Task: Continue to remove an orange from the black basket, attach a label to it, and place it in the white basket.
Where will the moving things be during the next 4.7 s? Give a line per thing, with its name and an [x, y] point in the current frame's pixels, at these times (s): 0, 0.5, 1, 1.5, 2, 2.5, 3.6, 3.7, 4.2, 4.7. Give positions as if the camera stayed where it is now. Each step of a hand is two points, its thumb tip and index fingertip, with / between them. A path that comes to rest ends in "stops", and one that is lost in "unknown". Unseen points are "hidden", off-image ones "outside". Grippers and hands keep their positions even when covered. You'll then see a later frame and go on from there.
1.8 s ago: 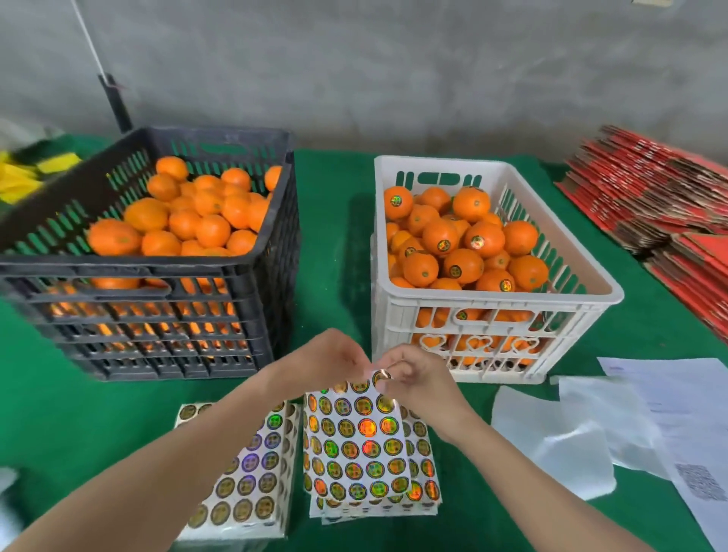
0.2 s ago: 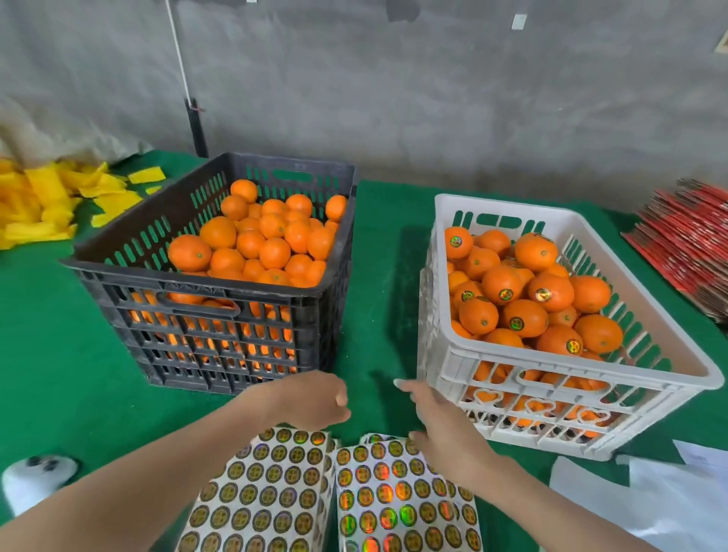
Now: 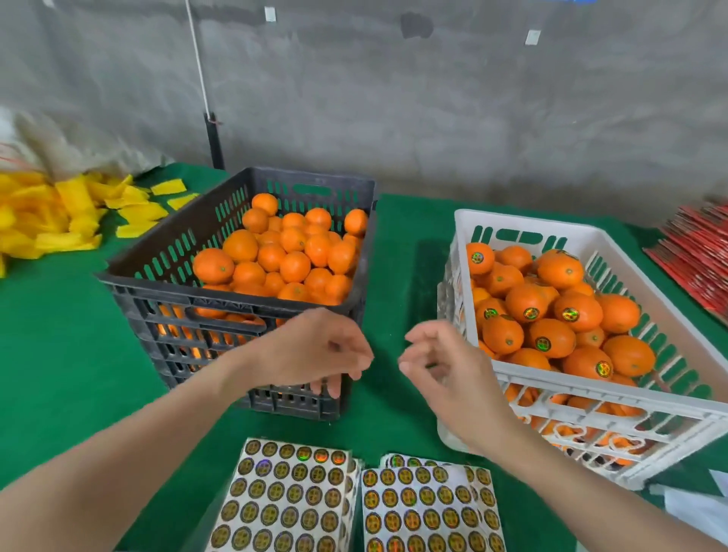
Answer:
sheet of round holographic stickers: [419, 518] [419, 518] [419, 518] [419, 518] [419, 518] [419, 518] [419, 518] [419, 518] [419, 518] [431, 543]
orange: hidden hidden [324, 231] [405, 287] [432, 314] [445, 335] [514, 254] stops
orange: hidden hidden hidden hidden hidden hidden [325, 311] [324, 314] [313, 207] [420, 395]
round holographic sticker: hidden [358, 257] [389, 271] [433, 296] [449, 316] [460, 348] [519, 247] stops
right hand: [401, 360]/[407, 342] [358, 259]/[352, 245] [387, 262]/[386, 259] [443, 283]/[446, 286] [469, 305]/[480, 278] [447, 365]/[456, 292] [399, 227]/[392, 189] [382, 240]/[369, 202] [392, 413]/[380, 387] [412, 482]/[405, 452]

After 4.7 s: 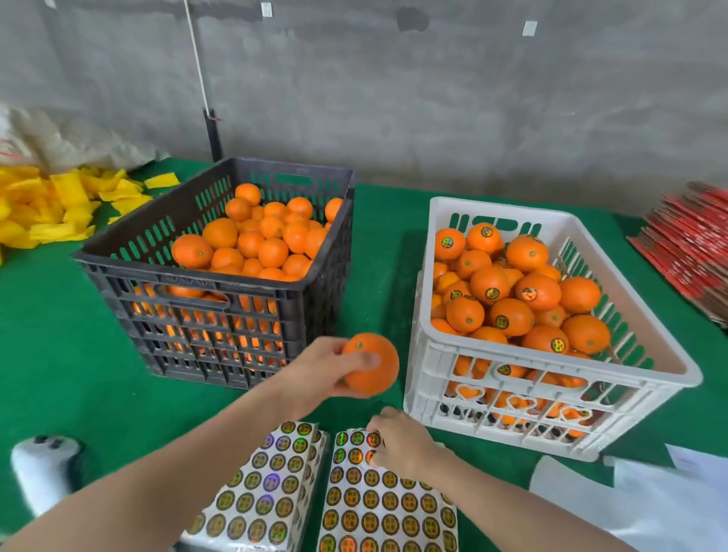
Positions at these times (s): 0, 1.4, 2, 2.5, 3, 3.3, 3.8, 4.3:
sheet of round holographic stickers: [381, 503] [398, 482] [399, 463] [399, 451] [388, 431] [406, 439] [406, 438] [415, 433]
orange: [369, 364] [370, 388] [378, 363] [376, 352] [366, 349] [372, 368] [376, 363] [395, 351]
round holographic sticker: hidden hidden hidden hidden [401, 374] [392, 359] [389, 364] [402, 355]
left hand: [380, 361]/[377, 357] [379, 375]/[390, 371] [384, 349]/[390, 347] [379, 324]/[391, 362] [367, 321]/[379, 354] [382, 342]/[393, 358] [382, 326]/[396, 355] [406, 318]/[413, 342]
right hand: [373, 452]/[370, 426] [389, 394]/[385, 387] [397, 382]/[399, 382] [392, 389]/[391, 385] [400, 384]/[396, 384] [392, 355]/[390, 360] [389, 358]/[392, 364] [374, 361]/[384, 312]

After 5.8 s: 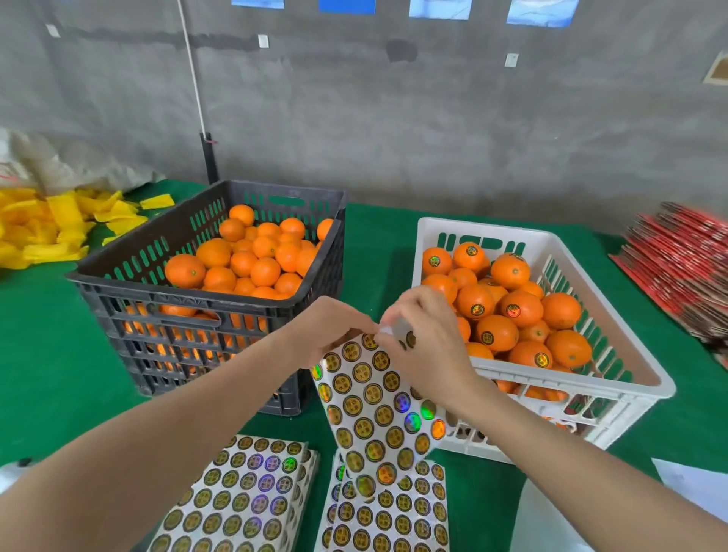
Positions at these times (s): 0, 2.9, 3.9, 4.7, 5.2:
sheet of round holographic stickers: [378, 410] [356, 456] [386, 488] stops
orange: hidden [309, 219] [386, 308] [383, 320] [490, 299]
round holographic sticker: hidden [350, 385] [399, 308] [398, 327] [506, 298]
left hand: [372, 335]/[370, 341] [305, 211]/[324, 223] [385, 291]/[411, 288] [384, 311]/[404, 296] [472, 278]/[478, 296]
right hand: [378, 334]/[384, 321] [356, 433]/[349, 383] [401, 304]/[402, 310] [393, 319]/[433, 284] [474, 307]/[484, 265]

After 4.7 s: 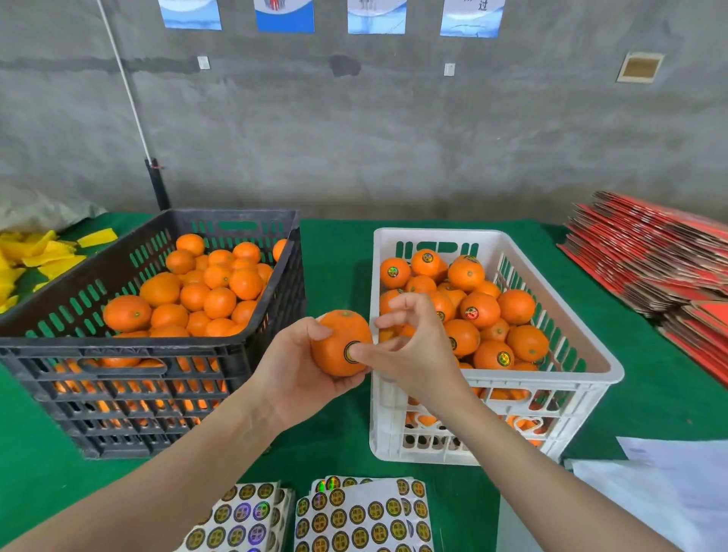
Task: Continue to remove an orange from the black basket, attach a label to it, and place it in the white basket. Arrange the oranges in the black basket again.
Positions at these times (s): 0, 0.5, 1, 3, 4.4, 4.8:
sheet of round holographic stickers: [353, 521] [353, 521] [353, 521] [330, 549] hidden hidden
orange: [341, 343] [446, 307] [413, 340] stops
round holographic sticker: [354, 352] [460, 305] hidden hidden hidden hidden
left hand: [336, 337]/[358, 316] [424, 290]/[434, 306] [352, 330]/[361, 346] [316, 458]/[303, 454] unknown
right hand: [346, 345]/[384, 303] [430, 319]/[435, 274] [412, 343]/[413, 341] [329, 453]/[329, 414] [260, 293]/[219, 258] [251, 280]/[249, 267]

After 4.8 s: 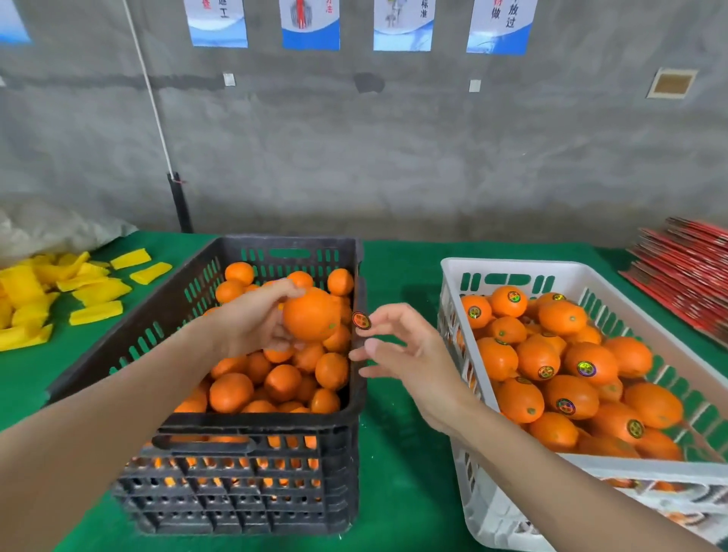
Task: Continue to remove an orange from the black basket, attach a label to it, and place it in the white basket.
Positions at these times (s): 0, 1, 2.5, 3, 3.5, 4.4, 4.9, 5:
orange: [311, 314] [443, 352] [615, 331] stops
orange: hidden hidden hidden hidden [254, 319] outside [476, 551] [477, 548]
round holographic sticker: [362, 321] [491, 365] [613, 342] stops
left hand: [308, 292]/[317, 305] [478, 328]/[507, 345] [326, 268]/[355, 280] unknown
right hand: [364, 343]/[364, 328] [522, 371]/[533, 378] [498, 316]/[489, 308] [437, 375]/[429, 366] outside/[425, 535] outside/[469, 525] outside outside

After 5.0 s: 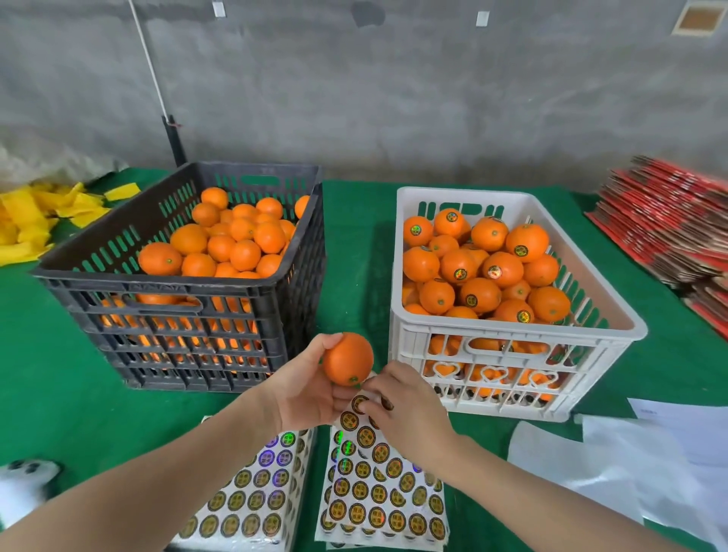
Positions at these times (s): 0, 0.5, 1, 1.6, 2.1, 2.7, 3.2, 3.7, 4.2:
sheet of round holographic stickers: [389, 451] [386, 433] [377, 426] [373, 397] [384, 386] [389, 380] [434, 354] [413, 355] [385, 368]
orange: [347, 360] [345, 363] [333, 362] [345, 346] [349, 329] [357, 314] [509, 267] [532, 280] [532, 280]
round holographic sticker: hidden [358, 403] [364, 328] [363, 327] [362, 326] [365, 317] [457, 289] [535, 266] [535, 266]
left hand: [344, 337]/[372, 379] [348, 338]/[370, 383] [336, 341]/[353, 370] [360, 356]/[355, 352] [355, 334]/[364, 342] [358, 317]/[375, 324] [410, 303]/[414, 283] [394, 304]/[404, 301] [357, 306]/[365, 311]
right hand: [359, 405]/[366, 394] [357, 409]/[353, 403] [358, 362]/[361, 324] [354, 324]/[371, 300] [363, 316]/[362, 325] [357, 314]/[377, 266] [501, 270]/[516, 255] [399, 285]/[395, 284] [341, 319]/[347, 301]

